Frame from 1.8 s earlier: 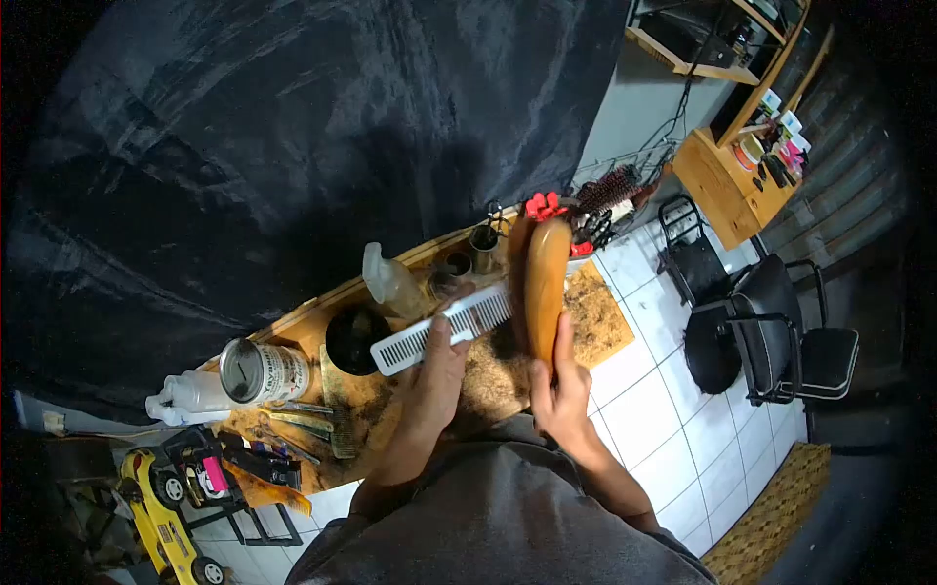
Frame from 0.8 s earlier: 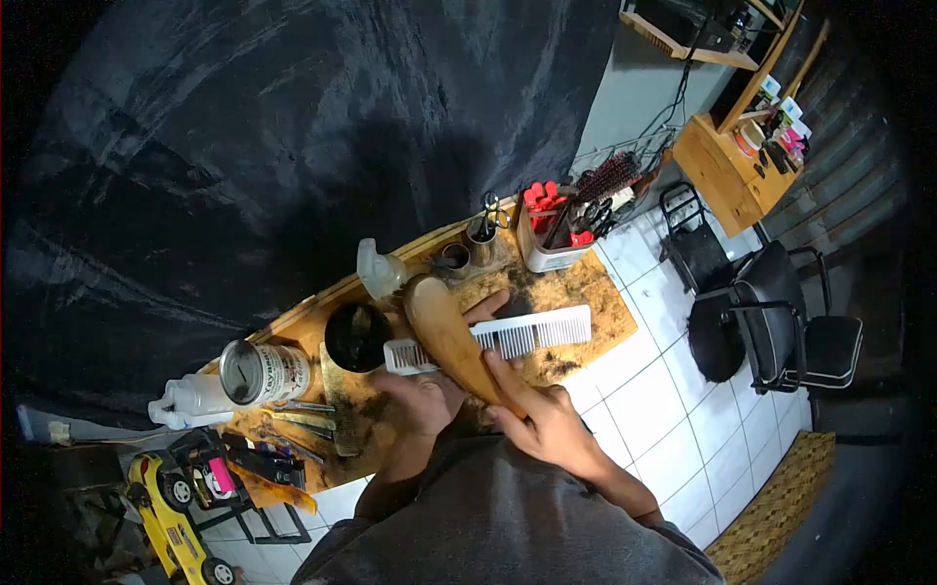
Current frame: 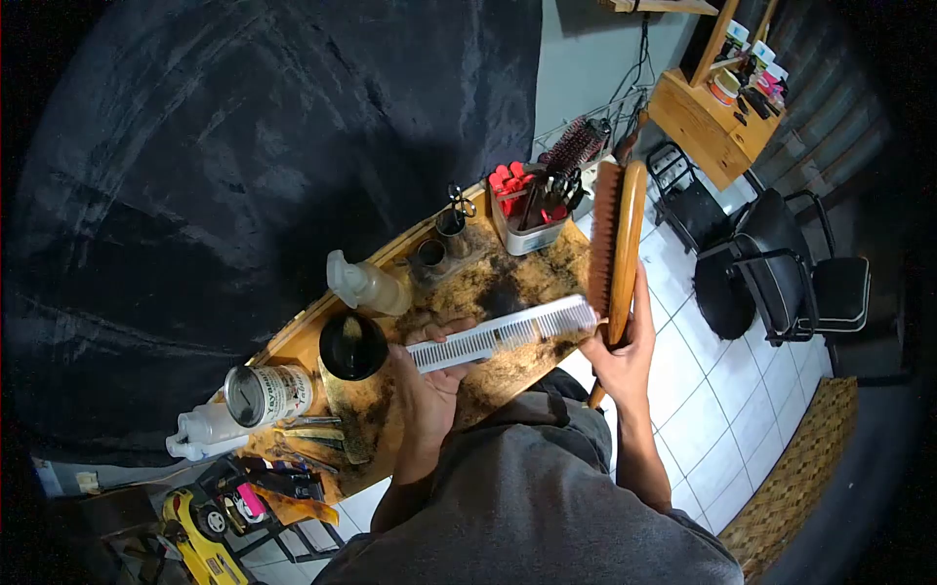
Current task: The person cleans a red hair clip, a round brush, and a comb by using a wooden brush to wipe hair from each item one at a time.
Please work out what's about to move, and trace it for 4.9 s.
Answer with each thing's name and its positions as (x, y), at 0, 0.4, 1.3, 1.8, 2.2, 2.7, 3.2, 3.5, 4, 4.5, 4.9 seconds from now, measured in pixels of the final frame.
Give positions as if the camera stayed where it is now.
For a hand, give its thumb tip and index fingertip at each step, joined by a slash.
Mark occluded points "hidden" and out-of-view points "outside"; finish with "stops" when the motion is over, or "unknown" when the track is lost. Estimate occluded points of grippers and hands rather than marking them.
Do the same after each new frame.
wooden hand brush: (619, 266) (571, 284) (482, 373) (432, 415) (412, 426) (410, 424) (466, 396) (506, 362) (537, 341) (530, 309) (491, 351)
white comb: (501, 335) (474, 360) (460, 397) (386, 417) (358, 431) (359, 434) (398, 433) (409, 403) (452, 390) (505, 419) (471, 437)
left hand: (386, 348)/(439, 340) (436, 366)/(460, 344) (457, 397)/(470, 385) (378, 426)/(403, 396) (357, 439)/(372, 417) (365, 428)/(375, 404) (417, 419)/(436, 386) (432, 396)/(442, 366) (478, 375)/(488, 356) (522, 394)/(526, 367) (484, 411)/(478, 383)
right hand: (582, 320)/(635, 259) (563, 324)/(563, 307) (504, 421)/(501, 367) (458, 458)/(446, 412) (443, 469)/(426, 427) (440, 463)/(427, 422) (487, 441)/(484, 392) (533, 410)/(525, 362) (579, 380)/(562, 330) (565, 357)/(543, 306) (536, 387)/(507, 341)

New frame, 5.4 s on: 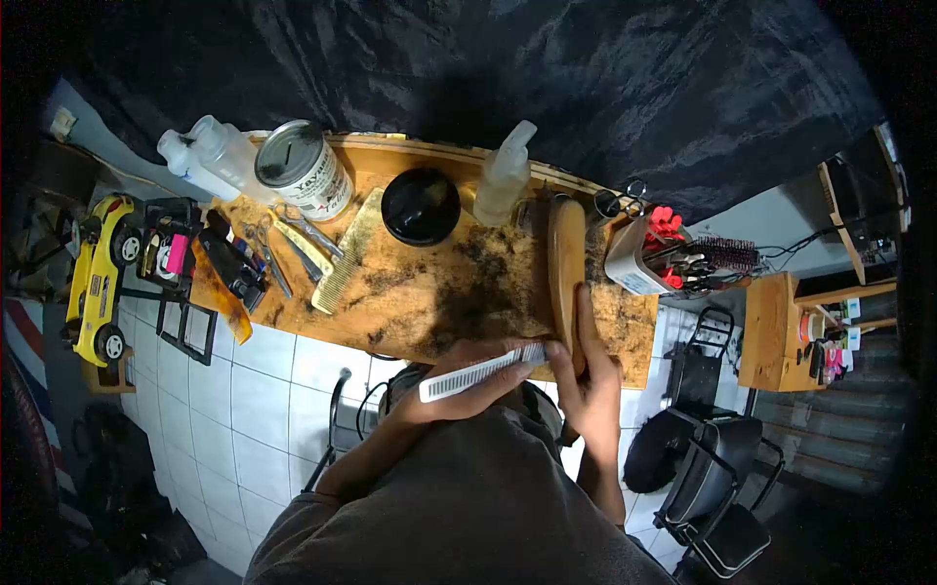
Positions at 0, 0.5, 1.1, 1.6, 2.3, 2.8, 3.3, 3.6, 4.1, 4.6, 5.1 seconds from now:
wooden hand brush: (567, 285) (551, 256) (437, 315) (500, 314) (510, 358) (566, 376) (659, 353) (687, 341) (687, 339) (661, 331) (644, 324)
white comb: (498, 366) (512, 315) (512, 303) (531, 283) (535, 306) (570, 347) (610, 371) (615, 315) (668, 292) (705, 258) (685, 267)
left hand: (520, 365)/(528, 341) (505, 324)/(521, 306) (505, 338)/(504, 295) (494, 351)/(492, 284) (473, 344)/(482, 336) (521, 369)/(546, 369) (588, 394)/(598, 397) (606, 375)/(608, 354) (659, 323)/(650, 293) (702, 257)/(702, 220) (631, 288)/(630, 265)
right hand: (553, 358)/(576, 303) (541, 327)/(567, 265) (493, 391)/(491, 348) (517, 382)/(529, 331) (546, 406)/(545, 372) (585, 418)/(599, 384) (648, 403)/(674, 369) (674, 394)/(699, 359) (676, 393)/(695, 356) (663, 392)/(680, 350) (640, 381)/(661, 334)

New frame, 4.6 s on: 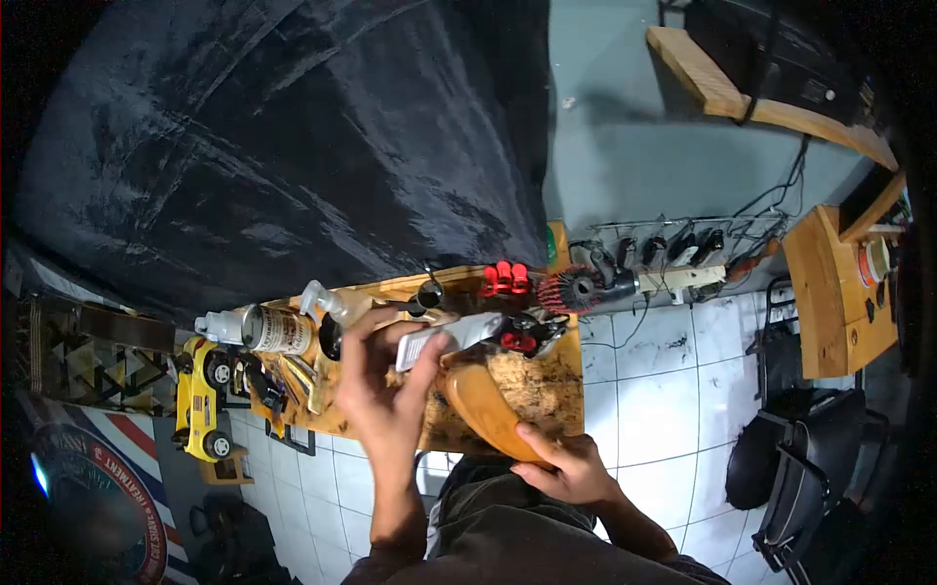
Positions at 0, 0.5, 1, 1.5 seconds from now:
wooden hand brush: (490, 409) (489, 400) (379, 407) (301, 403)
white comb: (451, 336) (499, 334) stops
left hand: (435, 341)/(392, 313) (426, 379)/(419, 357) (347, 422)/(345, 412) (293, 430)/(296, 420)
right hand: (516, 472)/(519, 428) (497, 459)/(506, 410) (391, 457)/(392, 414) (314, 422)/(310, 404)

